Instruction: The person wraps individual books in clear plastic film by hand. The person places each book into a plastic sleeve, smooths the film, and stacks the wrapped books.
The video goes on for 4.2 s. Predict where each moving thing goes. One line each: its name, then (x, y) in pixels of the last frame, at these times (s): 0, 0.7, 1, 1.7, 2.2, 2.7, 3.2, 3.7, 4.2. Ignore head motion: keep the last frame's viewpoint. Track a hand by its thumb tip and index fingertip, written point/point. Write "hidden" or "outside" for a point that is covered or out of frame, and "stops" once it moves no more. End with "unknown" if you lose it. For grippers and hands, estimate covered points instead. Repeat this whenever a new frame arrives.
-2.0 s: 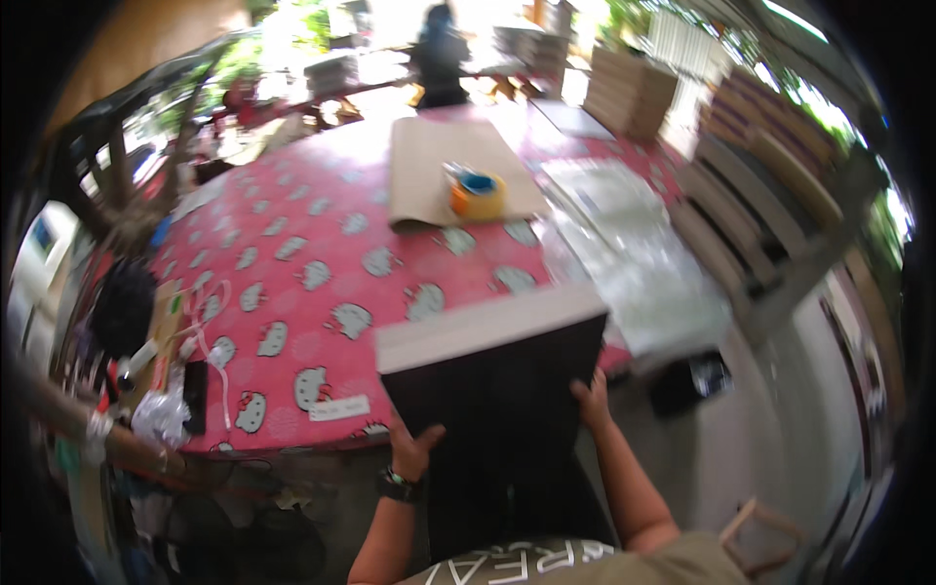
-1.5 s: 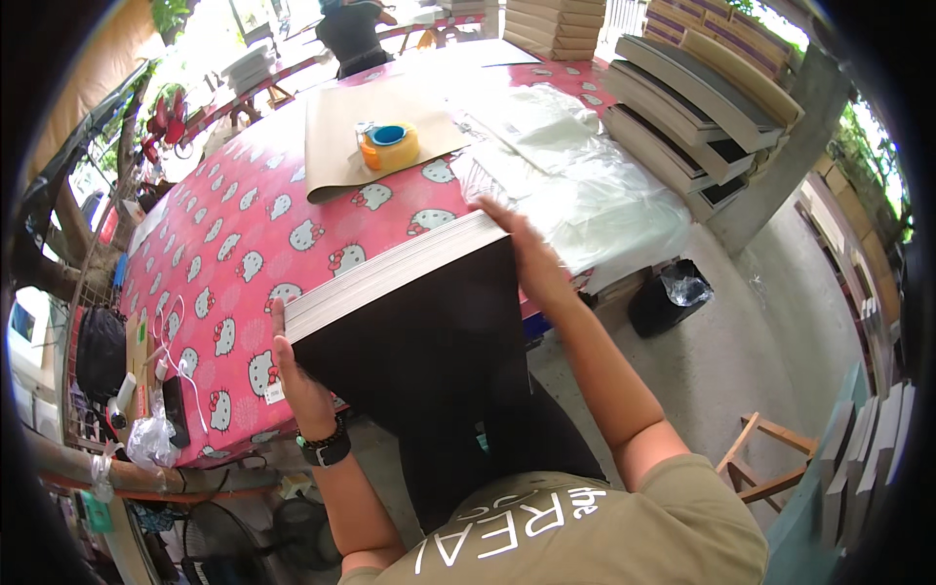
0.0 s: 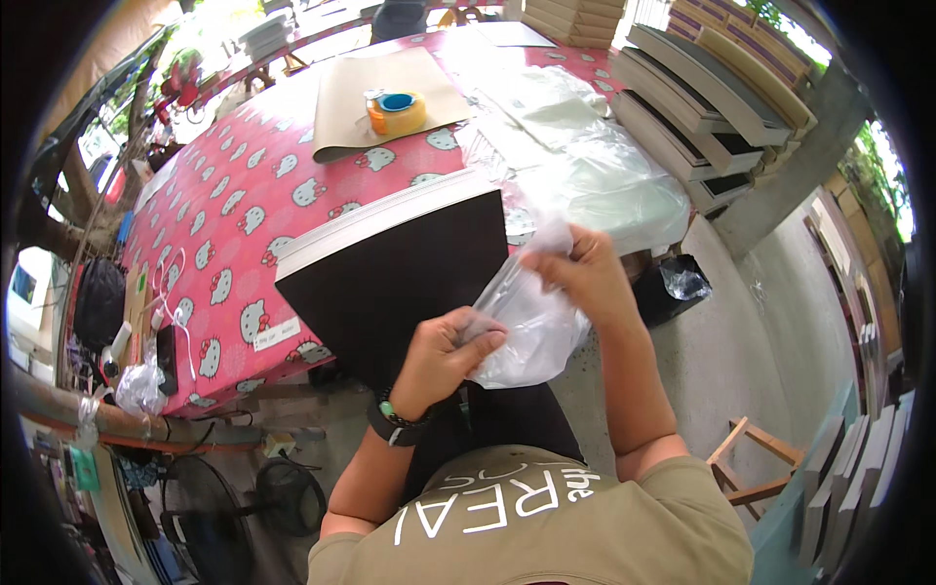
black-and-white board: hidden hidden hidden hidden hidden hidden hidden (352, 299) (398, 332)
clear plastic sleeve: (526, 319) (448, 356) (444, 395) (399, 390) (457, 416) (521, 342) (449, 366) (381, 342) (410, 336)
left hand: (501, 341)/(497, 332) (429, 310)/(435, 307) (416, 320)/(419, 315) (424, 377)/(378, 328) (392, 404)/(403, 383) (381, 354)/(412, 333) (336, 398)/(340, 361) (298, 338)/(296, 306) (291, 343)/(311, 341)
right hand: (530, 261)/(528, 259) (488, 286)/(490, 272) (442, 309)/(451, 307) (431, 343)/(437, 350) (449, 411)/(453, 403) (578, 216)/(534, 209) (590, 321)/(554, 304) (530, 242)/(506, 194) (535, 263)/(521, 260)

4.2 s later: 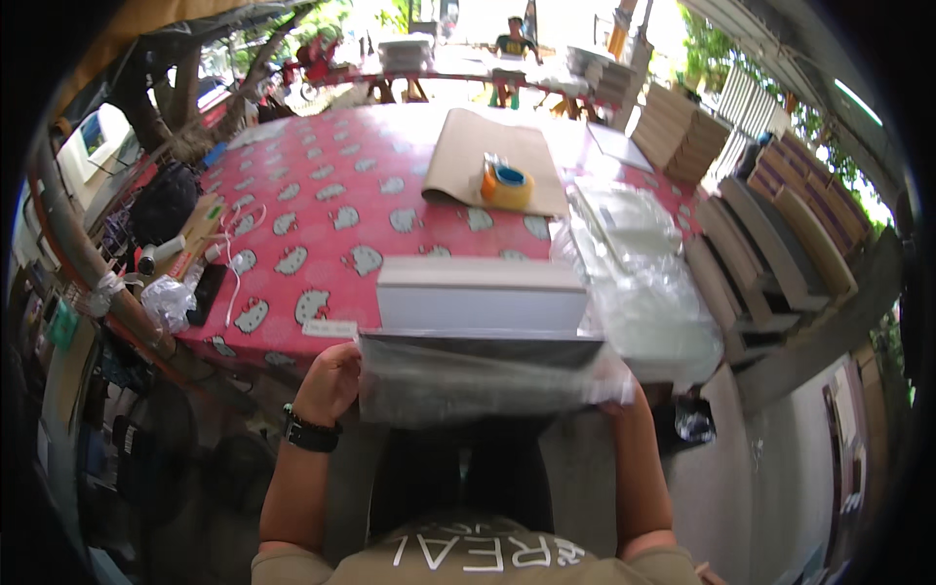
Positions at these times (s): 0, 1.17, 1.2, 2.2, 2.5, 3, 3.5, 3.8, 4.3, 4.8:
black-and-white board: (477, 373) (467, 506) stops
clear plastic sleeve: (483, 380) (476, 509) stops
clear plastic sleeve: hidden (614, 306) (605, 315) (491, 394) (482, 407) (470, 430) (476, 406) (490, 443) (479, 418) (478, 354)
left hand: (354, 342)/(373, 350) (333, 408)/(327, 402) (330, 406)/(325, 400) (480, 361)/(477, 353) (476, 352)/(480, 355) (461, 356)/(472, 374) (416, 401)/(410, 369) (464, 454)/(469, 449) (340, 389)/(380, 379) (386, 300)/(385, 265)
right hand: (588, 362)/(577, 355) (617, 359)/(616, 353) (611, 369)/(609, 363) (503, 347)/(507, 341) (507, 346)/(511, 351) (496, 364)/(501, 374) (593, 330)/(581, 336) (500, 407)/(501, 408) (568, 455)/(553, 461) (608, 316)/(610, 276)

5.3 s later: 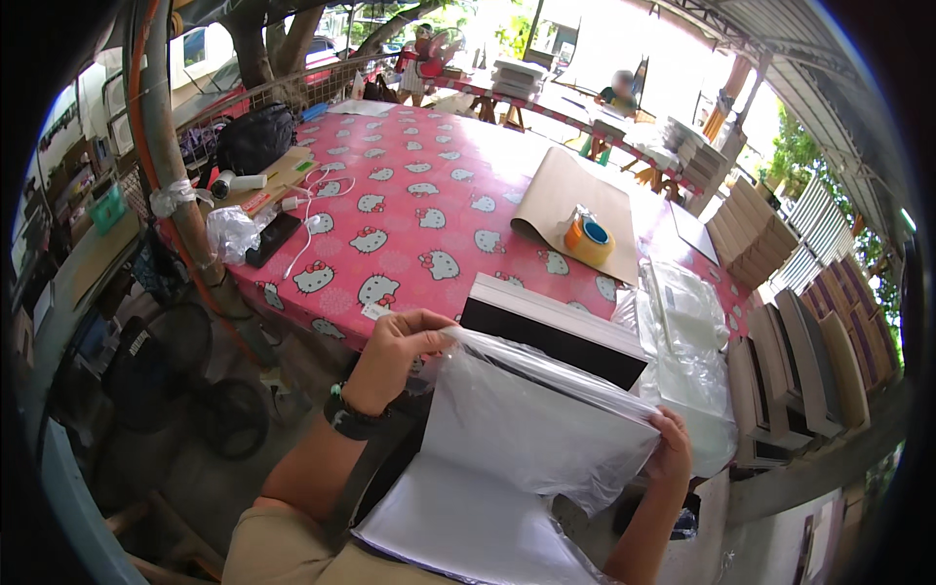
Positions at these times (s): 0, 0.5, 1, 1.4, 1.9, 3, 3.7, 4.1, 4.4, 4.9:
black-and-white board: (529, 417) (520, 418) (506, 464) (476, 511) (461, 508) (479, 536) stops
clear plastic sleeve: (541, 417) (515, 419) (500, 465) (477, 511) (461, 508) (468, 541) stops
clear plastic sleeve: hidden hidden hidden hidden hidden hidden hidden (686, 411) (683, 414) (671, 396)
left hand: (447, 339)/(454, 330) (419, 430)/(426, 417) (431, 412)/(428, 403) (404, 470)/(423, 468) (406, 451)/(406, 442) (416, 443)/(410, 444) (405, 447)/(398, 446) stops
right hand: (656, 413)/(652, 414) (576, 471)/(576, 463) (563, 483)/(562, 482) (546, 492)/(545, 489) (553, 495)/(553, 497) (623, 463)/(625, 458) (647, 433)/(648, 430) (660, 422)/(659, 427) (666, 416)/(669, 416) (689, 388)/(690, 382)

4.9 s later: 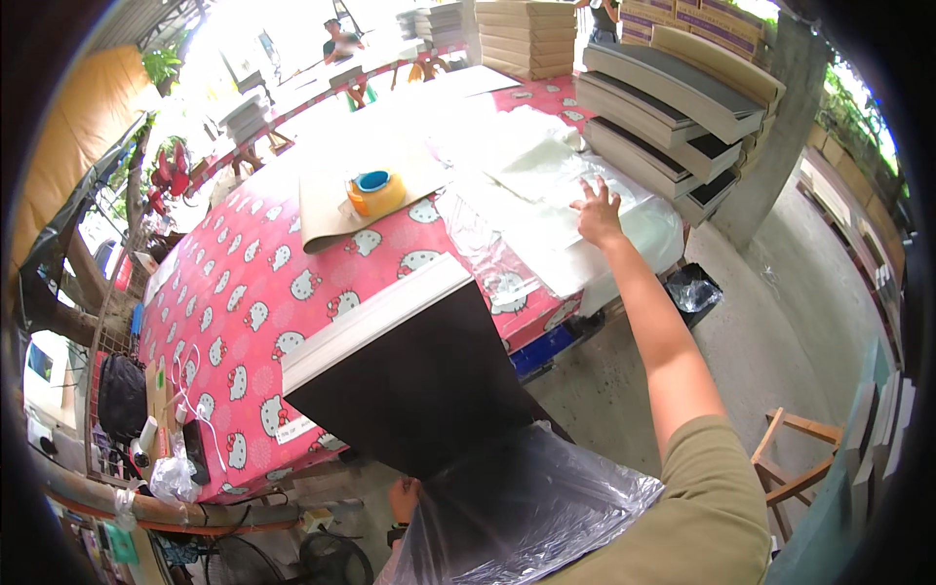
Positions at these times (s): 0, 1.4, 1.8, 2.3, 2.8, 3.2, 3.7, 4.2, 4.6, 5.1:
clear plastic sleeve: (570, 234) (417, 435) (422, 444) (365, 491) (383, 454) (398, 479) (411, 470) (329, 491) (376, 469) (401, 468)
left hand: (417, 480)/(414, 482) (319, 404)/(331, 406) (327, 466)/(331, 450) (305, 414)/(347, 365) (319, 429)/(321, 417) (397, 438)/(384, 429) (353, 457)/(379, 457) (323, 469)/(313, 449) (338, 466)/(351, 445) (295, 450)/(275, 411)
right hand: (580, 213)/(576, 206) (520, 261)/(508, 244) (542, 251)/(535, 238) (426, 409)/(412, 368) (521, 314)/(515, 299) (407, 430)/(392, 410) (452, 345)/(452, 369) (405, 440)/(395, 426) (552, 498)/(532, 487) (525, 313)/(506, 296)

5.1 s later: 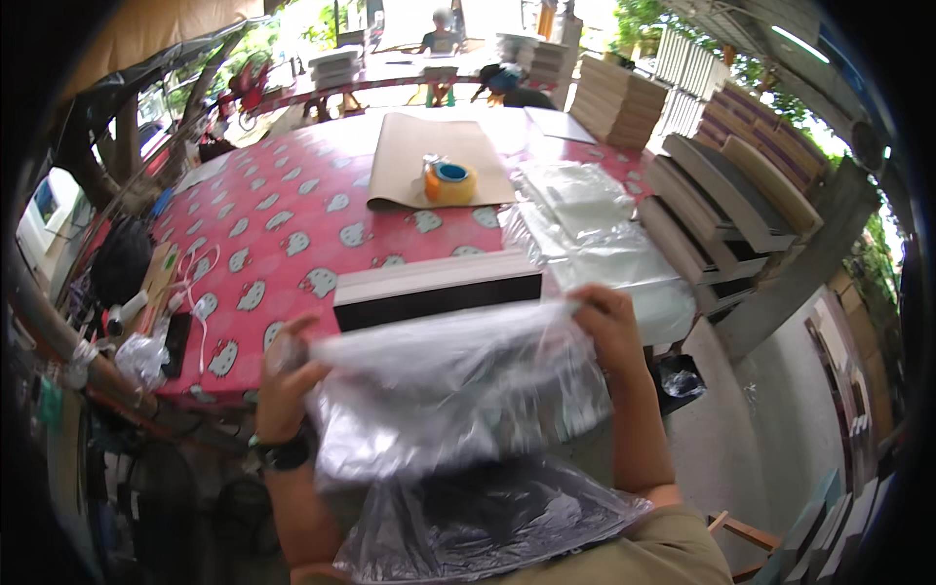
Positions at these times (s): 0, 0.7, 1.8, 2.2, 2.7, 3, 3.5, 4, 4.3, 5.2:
black-and-white board: hidden (454, 403) (484, 508) stops
clear plastic sleeve: (456, 392) (452, 408) (490, 515) stops
clear plastic sleeve: hidden hidden (303, 399) (420, 385) (405, 405) (426, 410) (447, 421) (469, 397) (457, 417) (451, 339)
left hand: (313, 366)/(307, 321) (344, 420)/(354, 415) (417, 350)/(421, 295) (424, 341)/(430, 342) (427, 361)/(430, 367) (424, 370)/(427, 362) (435, 391)/(430, 408) (387, 428)/(413, 429) (445, 399)/(426, 378) (341, 327)/(325, 289)
right hand: (570, 314)/(559, 296) (554, 388)/(542, 382) (457, 398)/(448, 386) (473, 341)/(472, 344) (461, 373)/(465, 372) (470, 384)/(472, 383) (471, 383)/(473, 380) (556, 321)/(544, 336) (477, 379)/(472, 379) (562, 300)/(554, 277)

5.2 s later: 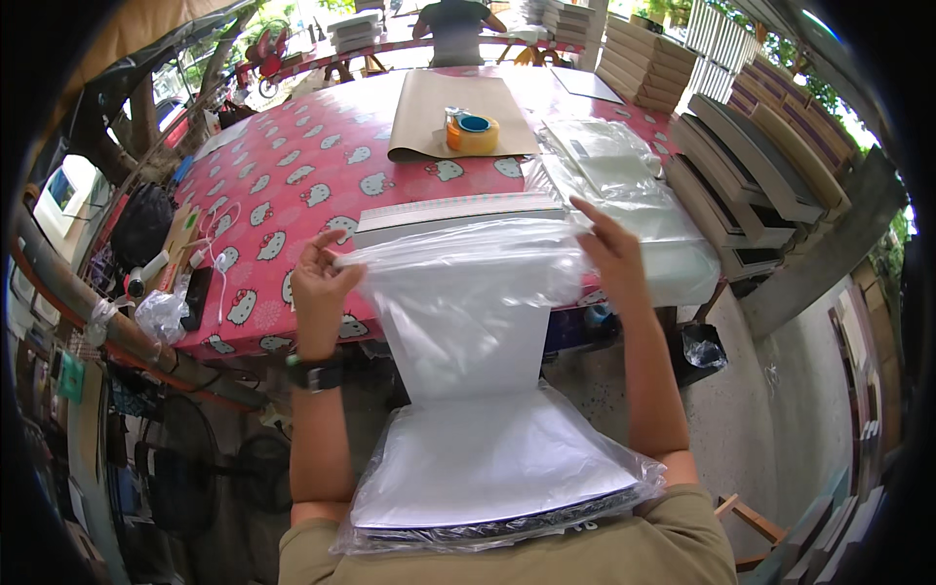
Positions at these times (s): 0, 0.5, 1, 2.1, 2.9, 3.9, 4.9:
black-and-white board: (465, 310) (468, 344) (485, 471) (493, 468) stops
clear plastic sleeve: (465, 278) (476, 339) (492, 475) stops
clear plastic sleeve: hidden hidden hidden hidden hidden (674, 213) (470, 341)
left hand: (356, 265)/(341, 229) (347, 324)/(368, 319) (405, 408)/(401, 407) (495, 359)/(497, 357) (472, 398)/(487, 393) (405, 355)/(396, 314) (464, 295)/(466, 289)
right hand: (579, 244)/(571, 220) (586, 294)/(575, 286) (551, 376)/(553, 371) (450, 390)/(414, 324) (639, 317)/(646, 318) (682, 214)/(677, 216) (484, 275)/(492, 283)

